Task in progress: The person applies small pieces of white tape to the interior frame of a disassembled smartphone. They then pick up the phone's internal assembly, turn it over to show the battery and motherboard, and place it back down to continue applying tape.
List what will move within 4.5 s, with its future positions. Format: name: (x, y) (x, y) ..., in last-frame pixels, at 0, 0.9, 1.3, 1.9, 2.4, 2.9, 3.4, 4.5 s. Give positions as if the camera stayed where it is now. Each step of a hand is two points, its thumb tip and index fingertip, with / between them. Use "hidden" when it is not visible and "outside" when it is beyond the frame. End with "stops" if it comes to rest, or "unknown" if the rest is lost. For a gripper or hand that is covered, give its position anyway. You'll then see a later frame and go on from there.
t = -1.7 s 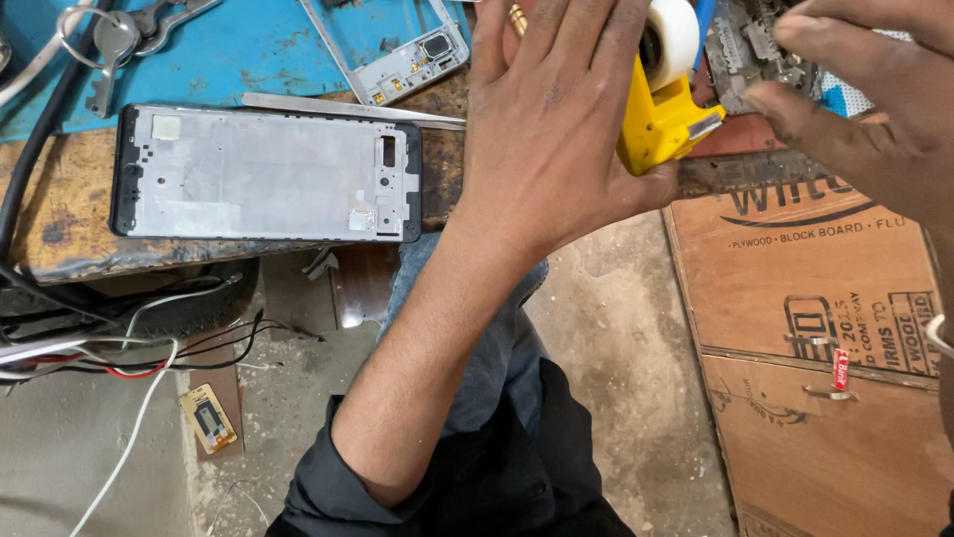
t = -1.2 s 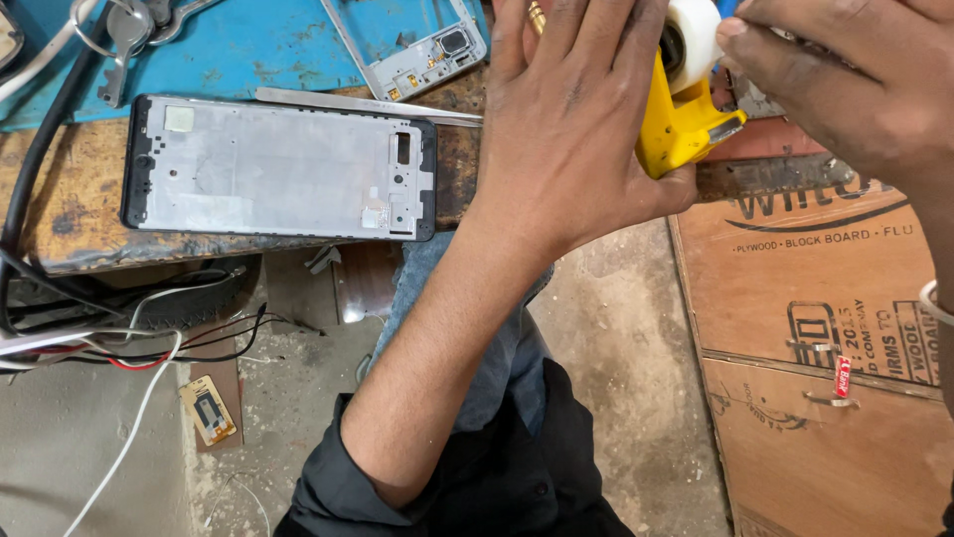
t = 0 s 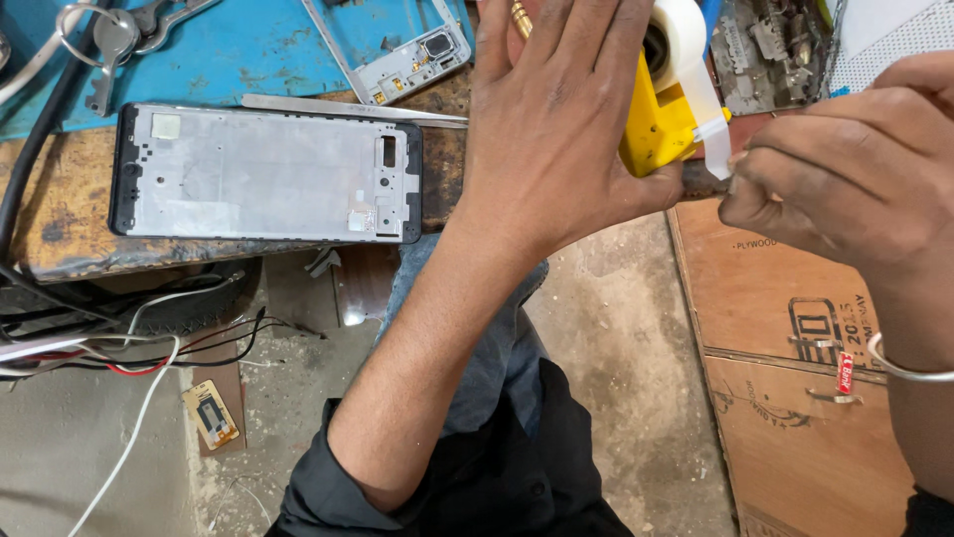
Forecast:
small piece of white tape: (718, 154) (718, 152) (718, 151) (720, 165) (672, 210) (668, 280) (414, 386) (331, 242)
left hand: (666, 168)/outside (733, 120)/outside (726, 102)/outside (736, 118)/outside (739, 129)/outside (629, 319)/(603, 240) (395, 405)/(407, 370) (218, 309)/(187, 247)
right hand: (758, 146)/(764, 169) (716, 173)/(721, 126) (802, 163)/(725, 159) (746, 167)/(727, 169) (710, 197)/(702, 187) (763, 350)/(676, 294) (481, 389)/(496, 327) (369, 245)/(379, 215)

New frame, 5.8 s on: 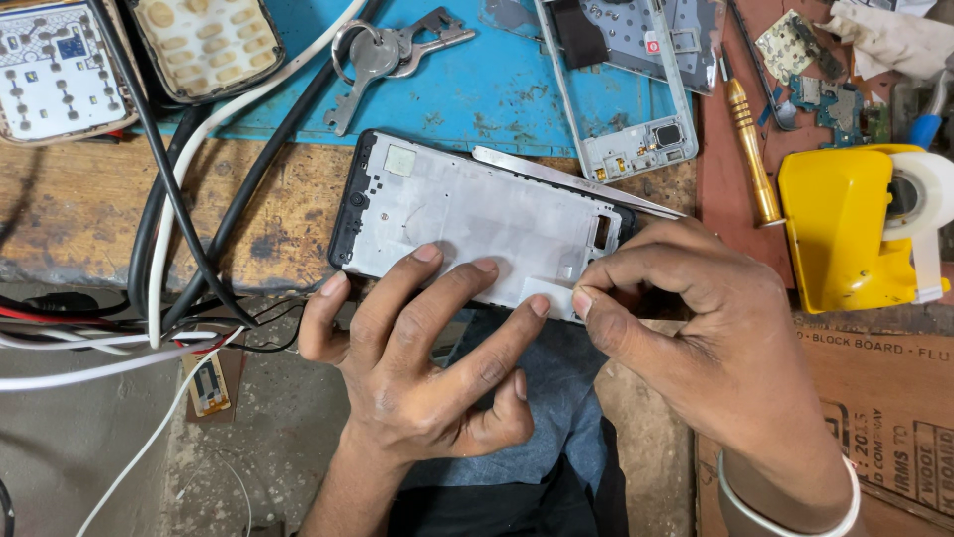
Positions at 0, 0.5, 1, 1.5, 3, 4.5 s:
small piece of white tape: hidden hidden hidden hidden (884, 303) (674, 360)
left hand: (524, 366)/(539, 308) (521, 361)/(537, 308) (541, 369)/(544, 296) (554, 358)/(562, 263) (878, 316)/outside (516, 385)/(474, 337)
right hand: (582, 311)/(586, 288) (576, 314)/(642, 275) (604, 309)/(639, 276) (647, 315)/(651, 275) (916, 305)/(901, 303) (705, 401)/(730, 378)

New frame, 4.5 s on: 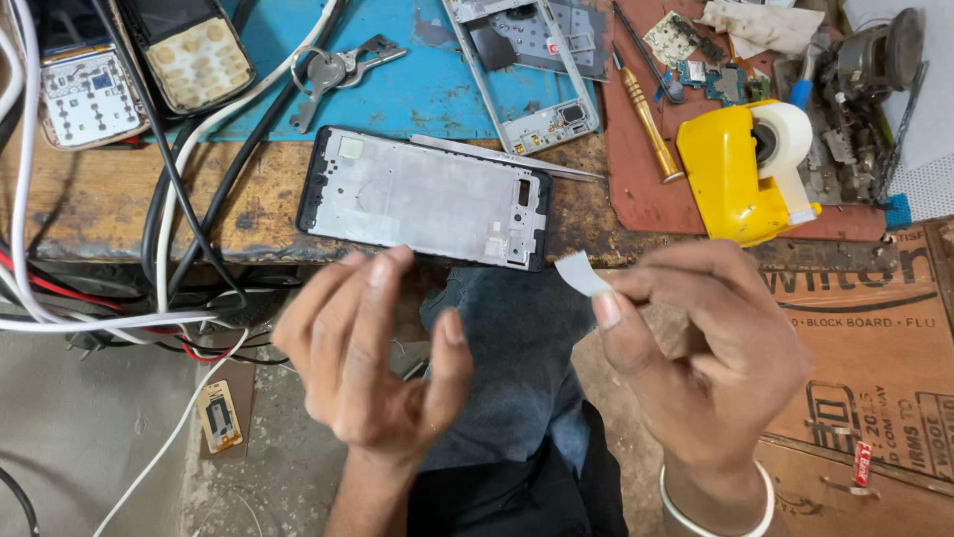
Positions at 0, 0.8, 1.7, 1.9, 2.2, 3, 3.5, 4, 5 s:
small piece of white tape: (581, 274) (472, 241) (478, 238) (483, 237) hidden hidden hidden hidden hidden
small piece of white tape: hidden hidden hidden hidden hidden (832, 211) (782, 264) (711, 333) (499, 217)
left hand: (453, 305)/(406, 256) (443, 297)/(460, 241) (451, 302)/(471, 241) (459, 285)/(466, 214) (554, 280)/(511, 195) (763, 239)/(834, 82) (770, 251)/(849, 115) (700, 362)/(690, 327) (332, 315)/(260, 244)
right hand: (609, 302)/(627, 281) (495, 242)/(499, 232) (500, 238)/(556, 218) (508, 241)/(548, 211) (912, 195)/(871, 184) (862, 195)/(851, 201) (820, 273)/(805, 267) (776, 385)/(738, 328) (531, 253)/(530, 235)

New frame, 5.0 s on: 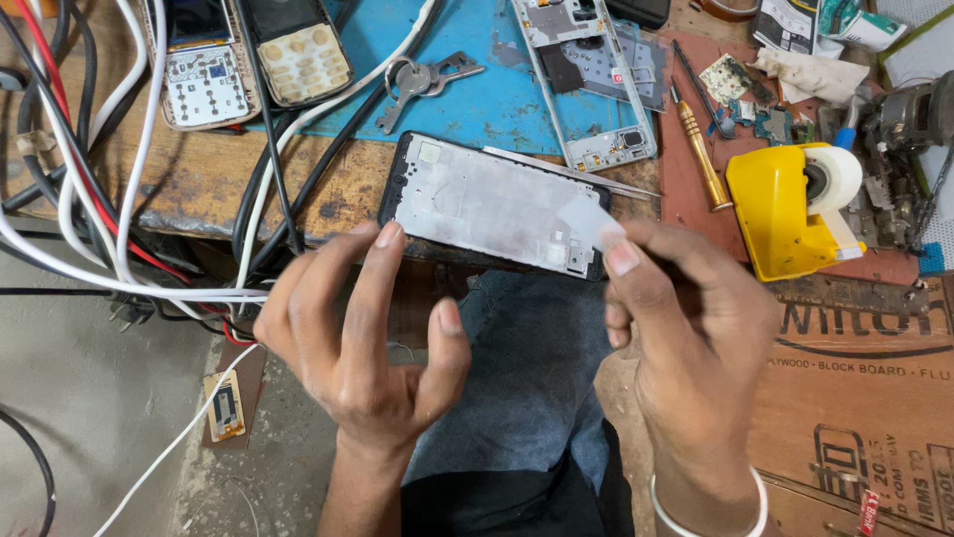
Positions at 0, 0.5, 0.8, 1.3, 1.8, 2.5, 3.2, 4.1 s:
small piece of white tape: (590, 222) (460, 160) (461, 161) hidden hidden hidden hidden hidden
small piece of white tape: hidden hidden hidden hidden hidden (833, 224) (823, 254) (757, 347)
left hand: (444, 293)/(392, 223) (444, 260)/(430, 200) (468, 254)/(436, 163) (500, 249)/(439, 152) (683, 295)/(671, 180) (805, 266)/(872, 152) (843, 268)/(851, 147) (744, 365)/(733, 342)
right hand: (622, 255)/(614, 242) (570, 97)/(486, 169) (558, 93)/(486, 170) (697, 95)/(599, 136) (901, 229)/(851, 227) (875, 218)/(876, 230) (857, 264)/(832, 260) (817, 392)/(783, 345)

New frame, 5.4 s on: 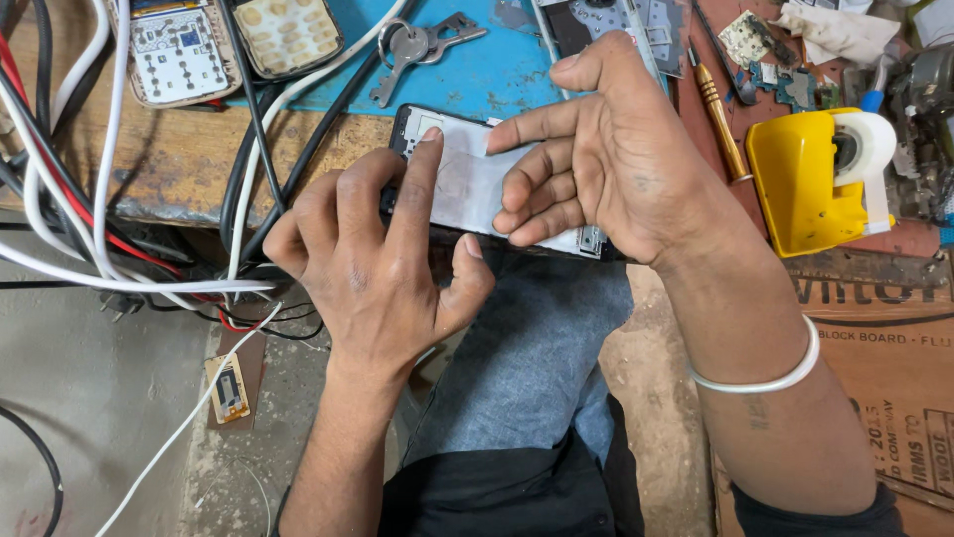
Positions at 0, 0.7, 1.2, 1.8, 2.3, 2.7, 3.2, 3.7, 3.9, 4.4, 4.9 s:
small piece of white tape: hidden hidden hidden (849, 245) (862, 303) (756, 370) (614, 184) (604, 178) stops
left hand: (474, 233)/(427, 138) (520, 223)/(480, 113) (845, 251)/outside (825, 238)/(920, 122) (834, 282)/(918, 177) (747, 395)/(753, 363) (594, 190)/(607, 174) (585, 179)/(587, 165) (587, 173)/(592, 166) (590, 165)/(596, 158) (592, 164)/(581, 163)
right hand: (573, 68)/(492, 147) outside/(940, 179) (915, 191)/(891, 207) (877, 246)/(865, 243) (904, 317)/(871, 296) (824, 418)/(766, 354) (711, 320)/(718, 248) (644, 252)/(648, 164) (641, 249)/(645, 162) (640, 251)/(648, 166) (631, 249)/(623, 163)

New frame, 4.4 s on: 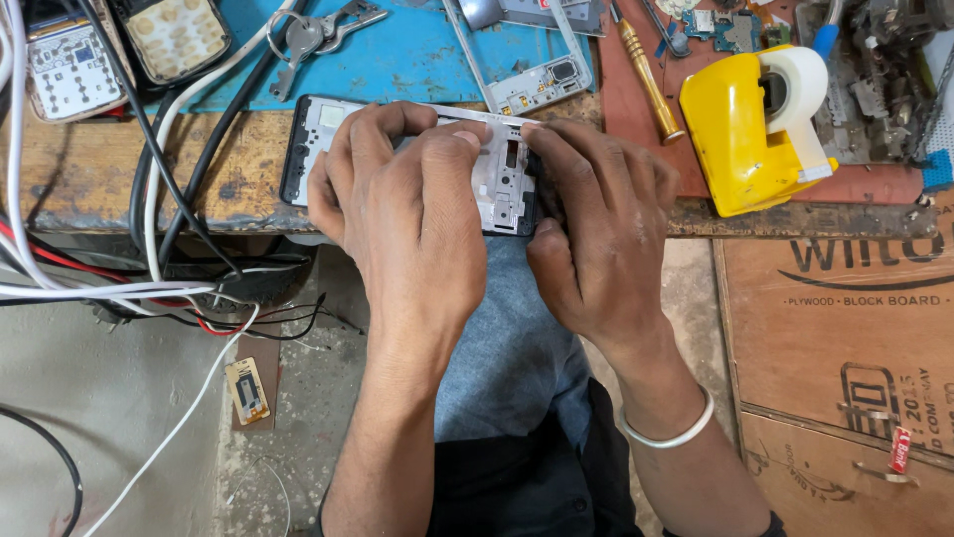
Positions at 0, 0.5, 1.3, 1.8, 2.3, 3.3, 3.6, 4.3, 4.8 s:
small piece of white tape: hidden hidden hidden hidden hidden (794, 198) (803, 221) (520, 193) (490, 166)
left hand: (456, 141)/(485, 132) (464, 140)/(475, 139) (472, 131)/(439, 127) (455, 119)/(429, 121) (789, 207)/(879, 8) (793, 200)/(828, 10) (757, 187)/(858, 8) (522, 194)/(497, 172) (430, 143)/(491, 144)
right hand: (550, 223)/(539, 133) (530, 223)/(515, 133) (508, 233)/(504, 136) (497, 237)/(488, 142) (894, 141)/(830, 138) (819, 194)/(803, 200) (832, 212)/(810, 201) (772, 349)/(768, 235) (561, 235)/(557, 143)

